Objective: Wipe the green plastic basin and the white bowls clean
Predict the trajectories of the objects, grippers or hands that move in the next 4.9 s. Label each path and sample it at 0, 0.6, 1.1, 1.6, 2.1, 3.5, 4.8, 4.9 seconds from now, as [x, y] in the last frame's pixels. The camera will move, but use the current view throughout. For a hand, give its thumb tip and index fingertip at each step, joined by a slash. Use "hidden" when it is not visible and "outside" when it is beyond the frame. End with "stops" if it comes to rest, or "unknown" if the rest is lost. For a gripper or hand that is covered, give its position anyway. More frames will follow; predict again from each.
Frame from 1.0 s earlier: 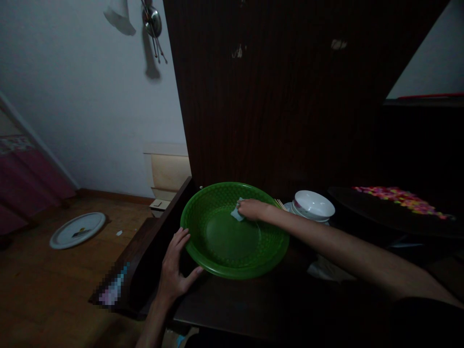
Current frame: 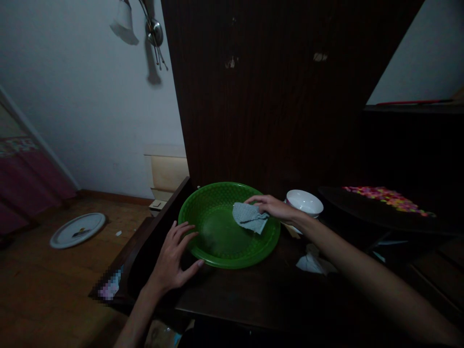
green plastic basin: [229, 225] [230, 223] [218, 207] [217, 214] [217, 220] [223, 233] stops
light blue wiping cloth: [249, 217] [281, 199] [289, 192] [281, 188] [275, 187] [235, 198] [238, 190] [233, 184]
left hand: [201, 260]/[200, 235] [231, 266]/[220, 268] [187, 223]/[189, 235] unknown
right hand: [259, 213]/[243, 206] [292, 200]/[280, 185] [301, 195]/[292, 180] [289, 192]/[283, 175] [282, 192]/[277, 175] [240, 206]/[231, 196] [241, 189]/[235, 185] [237, 184]/[231, 180]

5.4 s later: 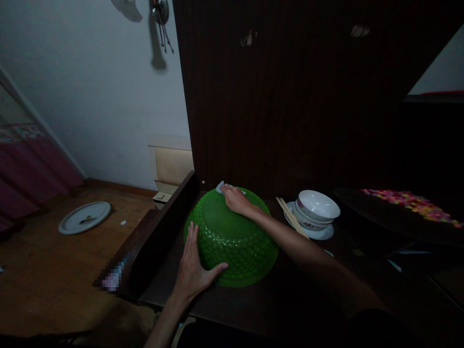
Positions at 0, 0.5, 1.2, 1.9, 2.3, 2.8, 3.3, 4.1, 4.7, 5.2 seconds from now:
light blue wiping cloth: [222, 188] [214, 219] [247, 183] [233, 225] [256, 199] [252, 195] [264, 221] [279, 230] [276, 215] [277, 243]
right hand: [226, 194]/[218, 193] [216, 230]/[200, 227] [251, 182]/[243, 179] [237, 234]/[221, 231] [260, 193]/[251, 193] [257, 200]/[247, 196] [268, 234]/[256, 223] [292, 234]/[282, 217] [277, 224]/[269, 213] [279, 253]/[270, 238]

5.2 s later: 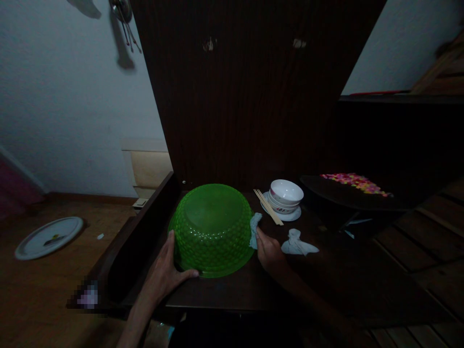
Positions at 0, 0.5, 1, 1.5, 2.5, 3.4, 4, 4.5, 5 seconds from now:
light blue wiping cloth: [254, 230] [250, 208] [249, 229] [260, 234] [251, 221] [255, 229] [253, 217] [247, 204] [247, 207]
left hand: [193, 268]/[171, 231] [198, 272]/[172, 235] [204, 270]/[171, 240] [218, 268]/[179, 249] [188, 270]/[169, 240] [214, 273]/[186, 260] [212, 275]/[189, 268] [203, 279]/[184, 262] [198, 276]/[171, 248]
right hand: [257, 238]/[249, 226] [254, 213]/[247, 206] [251, 235]/[242, 230] [266, 227]/[262, 225] [252, 227]/[243, 218] [253, 233]/[262, 214] [248, 218]/[252, 207] [248, 213]/[241, 196] [253, 225]/[243, 204]

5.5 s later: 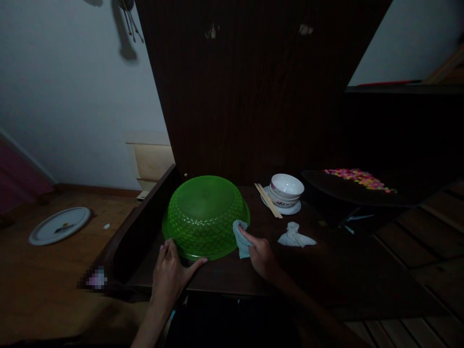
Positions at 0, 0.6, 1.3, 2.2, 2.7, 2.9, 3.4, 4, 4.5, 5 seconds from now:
light blue wiping cloth: [241, 238] [250, 209] [246, 228] [250, 212] [242, 238] [247, 230] [251, 210] [245, 196] [251, 220] [254, 194]
left hand: [204, 259]/[173, 238] [198, 261]/[176, 237] [201, 258]/[174, 229] [195, 257]/[174, 225] [198, 257]/[175, 226] [204, 259]/[175, 228] [210, 256]/[180, 233] [206, 255]/[178, 227] [207, 254]/[178, 230] [212, 257]/[179, 236]
right hand: [250, 247]/[237, 227] [252, 212]/[246, 197] [247, 243]/[244, 215] [249, 229]/[247, 205] [248, 247]/[245, 222] [247, 236]/[247, 220] [253, 209]/[251, 199] [244, 204]/[239, 193] [255, 228]/[250, 218] [257, 191]/[253, 189]

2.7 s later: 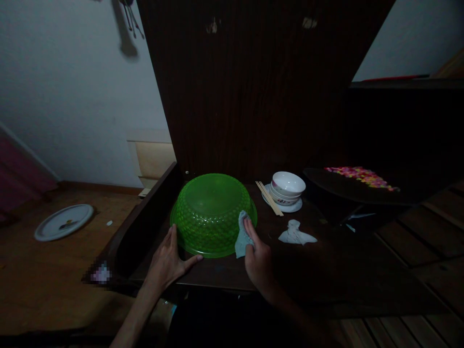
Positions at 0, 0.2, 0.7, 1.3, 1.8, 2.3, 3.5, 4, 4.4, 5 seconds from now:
light blue wiping cloth: [242, 235] [247, 227] [251, 208] [246, 193] [251, 217] [254, 192] [251, 193] [256, 223] [268, 217] [255, 214]
left hand: [198, 254]/[175, 223] [204, 256]/[176, 225] [210, 253]/[180, 230] [207, 252]/[178, 224] [207, 251]/[178, 228] [212, 254]/[179, 233] [221, 255]/[179, 235] [222, 253]/[179, 235] [219, 247]/[183, 232] [209, 246]/[175, 220]
right hand: [248, 244]/[245, 219] [247, 233]/[247, 218] [253, 207]/[251, 197] [244, 202]/[240, 191] [255, 225]/[250, 216] [257, 189]/[253, 187] [252, 194]/[247, 193] [253, 226]/[249, 231] [271, 212]/[265, 217] [253, 218]/[248, 216]

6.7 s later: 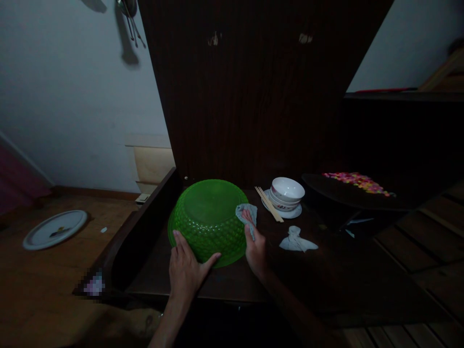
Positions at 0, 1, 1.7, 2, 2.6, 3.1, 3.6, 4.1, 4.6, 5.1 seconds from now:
light blue wiping cloth: [247, 216] [252, 218] [258, 211] [254, 216] [252, 219] [249, 217] [250, 245] [248, 199] [242, 223] [228, 246]
left hand: [218, 253]/[176, 232] [224, 251]/[181, 235] [199, 246]/[168, 224] [199, 245]/[173, 223] [207, 252]/[177, 228] [209, 253]/[182, 235] [206, 252]/[180, 233] [201, 264]/[176, 229] stops
right hand: [246, 226]/[239, 215] [250, 227]/[247, 218] [260, 206]/[257, 202] [251, 222]/[249, 216] [252, 217]/[249, 209] [244, 226]/[244, 213] [255, 240]/[246, 234] [249, 202]/[246, 197] [234, 237]/[236, 219] [231, 263]/[220, 244]

